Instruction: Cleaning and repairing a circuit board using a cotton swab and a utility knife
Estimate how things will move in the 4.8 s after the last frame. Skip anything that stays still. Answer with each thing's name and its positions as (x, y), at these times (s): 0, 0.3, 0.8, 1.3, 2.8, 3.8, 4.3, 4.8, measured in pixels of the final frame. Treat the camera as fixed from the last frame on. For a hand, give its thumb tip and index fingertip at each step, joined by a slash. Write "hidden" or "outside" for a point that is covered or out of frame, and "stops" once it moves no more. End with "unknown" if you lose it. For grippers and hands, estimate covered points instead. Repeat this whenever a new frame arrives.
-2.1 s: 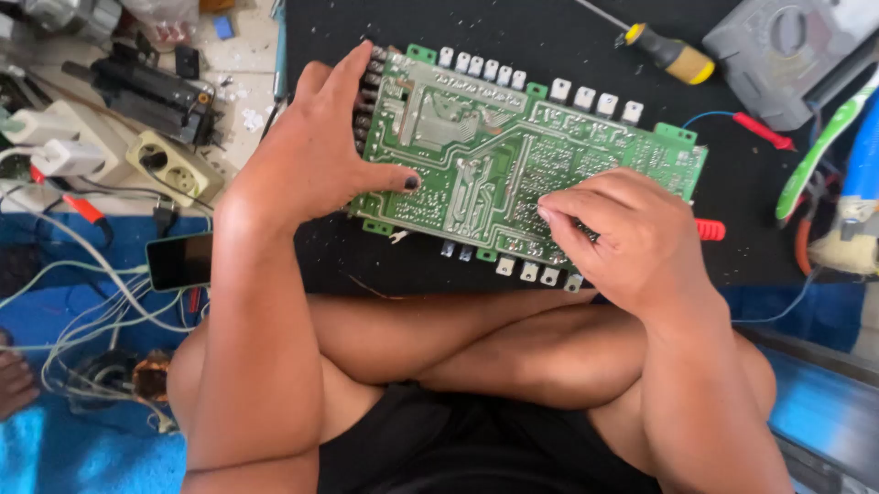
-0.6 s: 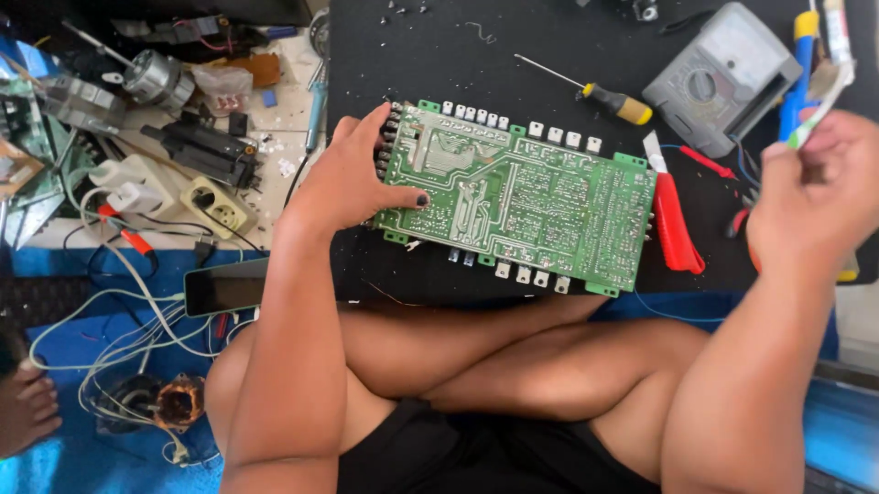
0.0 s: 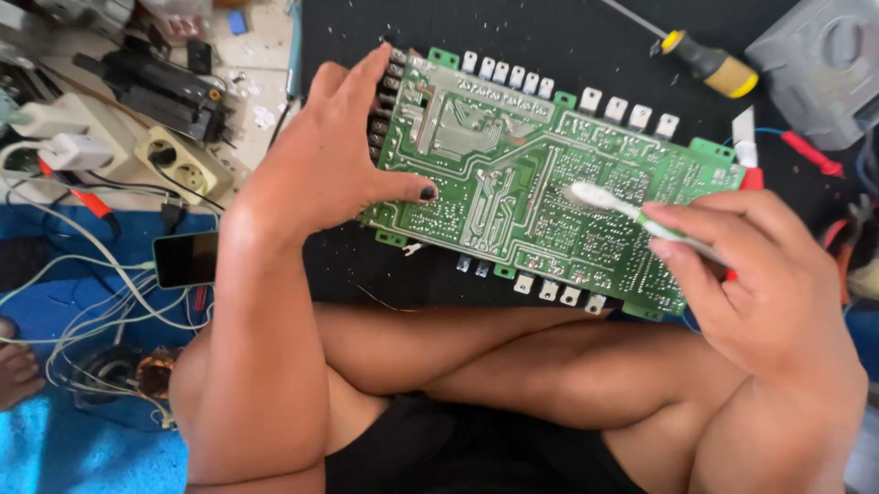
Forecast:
green circuit board: (547, 181) (543, 176) (545, 172) (545, 180) (551, 180) (551, 177) (554, 172) (579, 152)
green and white toothbrush: (657, 225) (610, 212) (581, 235) (621, 206) (622, 227) (725, 225) outside hidden
left hand: (419, 191)/(378, 51) (417, 190)/(377, 48) (412, 187)/(385, 38) (411, 194)/(398, 44) (418, 193)/(392, 43) (421, 185)/(387, 39) (427, 179)/(397, 28) (436, 133)/outside
right hand: (665, 247)/(659, 214) (638, 248)/(622, 224) (607, 270)/(594, 256) (648, 249)/(643, 221) (630, 269)/(631, 250) (661, 263)/(656, 242) outside (778, 223)/(823, 153)

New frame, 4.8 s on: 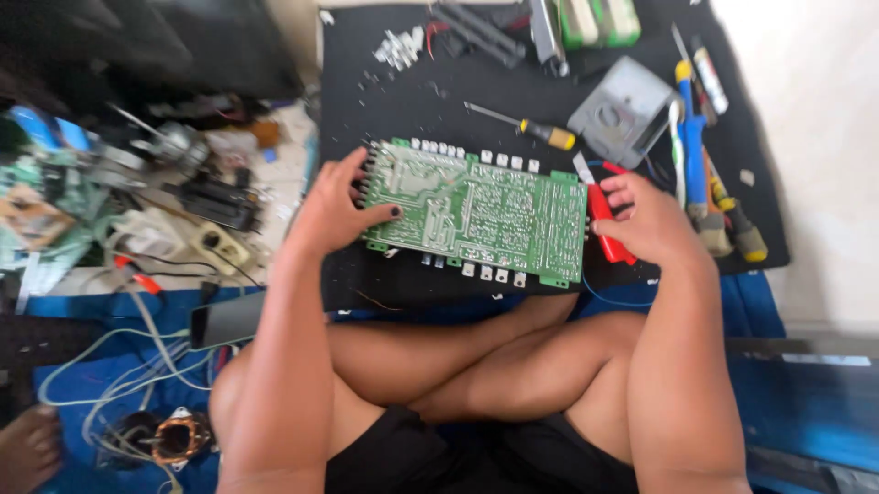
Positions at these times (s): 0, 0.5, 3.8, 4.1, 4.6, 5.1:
green circuit board: (474, 211) (430, 173) (462, 202) stops
red utility knife: (602, 213) (611, 172) (565, 194) (564, 201) (589, 211) (584, 211)
left hand: (391, 213)/(362, 153) (349, 163)/(300, 121) (304, 446)/(272, 417) (285, 417)/(247, 419) (263, 459)/outside (282, 415)/outside
right hand: (599, 230)/(606, 191) (622, 159)/(616, 154) (577, 187)/(566, 164) (576, 189)/(562, 174) (599, 204)/(588, 187) (591, 204)/(579, 187)

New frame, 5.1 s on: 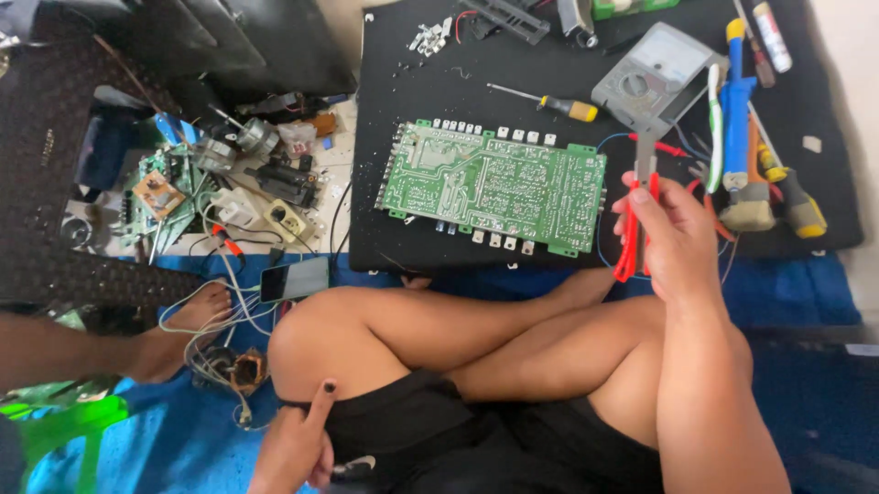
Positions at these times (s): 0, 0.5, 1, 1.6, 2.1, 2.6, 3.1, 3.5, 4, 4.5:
green circuit board: (492, 188) (485, 183) (484, 169) (476, 173) (485, 178) (489, 183) (492, 179) (483, 188) (490, 202) (486, 198)
red utility knife: (639, 209) (648, 184) (617, 161) (613, 226) (607, 231) (644, 242) (599, 235) (588, 245) (574, 238) (596, 254)
left hand: (327, 384)/(329, 467) (376, 153)/(374, 165) (374, 146)/(381, 169) (356, 91)/(383, 101) (363, 104)/(387, 107) (398, 156)/(397, 149) (430, 187)/(421, 188) (429, 204)/(416, 193) (446, 221)/(438, 204) (444, 217)/(434, 204)
right hand: (641, 198)/(631, 181) (631, 166)/(635, 166) (598, 156)/(600, 151) (595, 220)/(595, 216) (584, 254)/(595, 235) (625, 263)/(637, 254) (577, 243)/(587, 236) (562, 239)/(567, 244) (570, 228)/(575, 209) (597, 228)/(589, 230)

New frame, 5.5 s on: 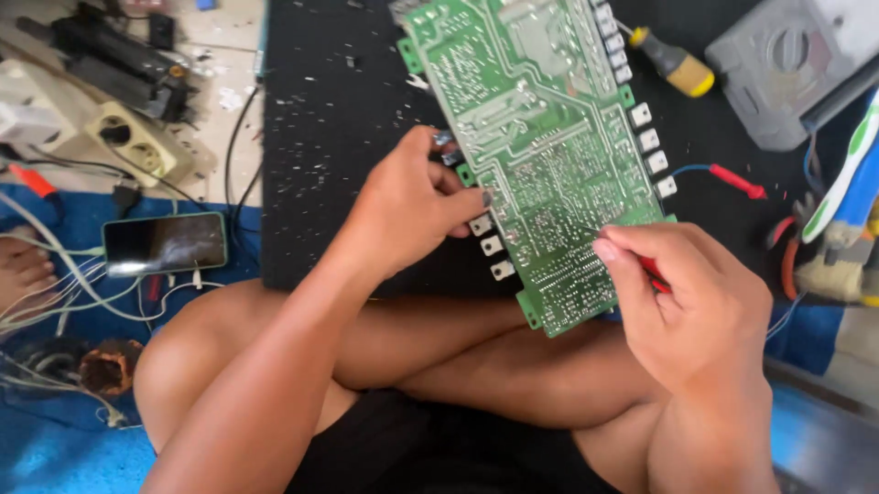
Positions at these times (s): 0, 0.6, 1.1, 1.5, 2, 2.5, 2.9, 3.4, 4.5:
green circuit board: (538, 154) (548, 164) (546, 164) (547, 164) (548, 164) (549, 164) (548, 165) stops
red utility knife: (655, 276) (630, 267) (624, 264) (627, 270) (631, 266) (636, 262) (632, 263) (628, 265) (624, 269)
right hand: (606, 245)/(613, 234) (597, 239)/(598, 228) (599, 242)/(597, 233) (600, 244)/(596, 235) (602, 247)/(598, 238) (603, 240)/(601, 229) (594, 243)/(592, 230) stops

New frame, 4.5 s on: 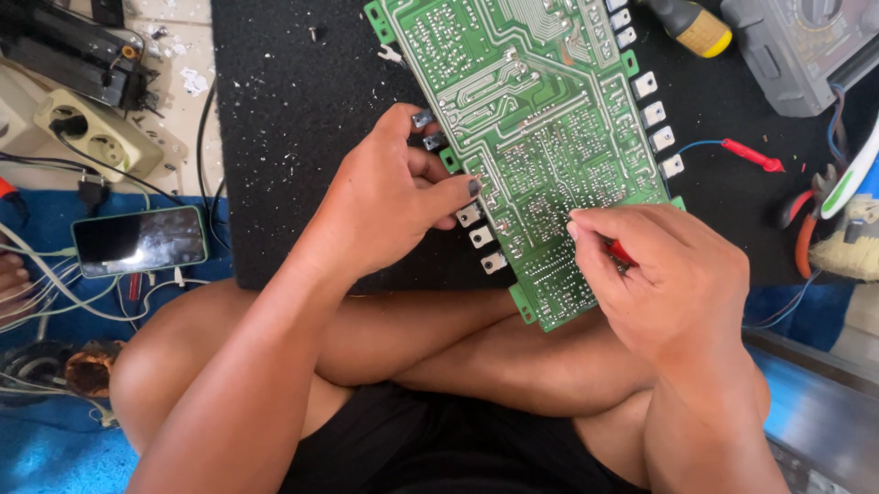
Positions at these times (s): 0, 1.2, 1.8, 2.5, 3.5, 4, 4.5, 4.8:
green circuit board: (533, 144) (495, 157) stops
red utility knife: (621, 252) hidden (669, 275) stops
left hand: (467, 188)/(444, 142) (412, 194)/(410, 133) (414, 200)/(406, 136) stops
right hand: (587, 229)/(585, 217) (527, 234)/(518, 226) (523, 234)/(513, 231) (521, 235)/(514, 231) (522, 238)/(510, 236) stops

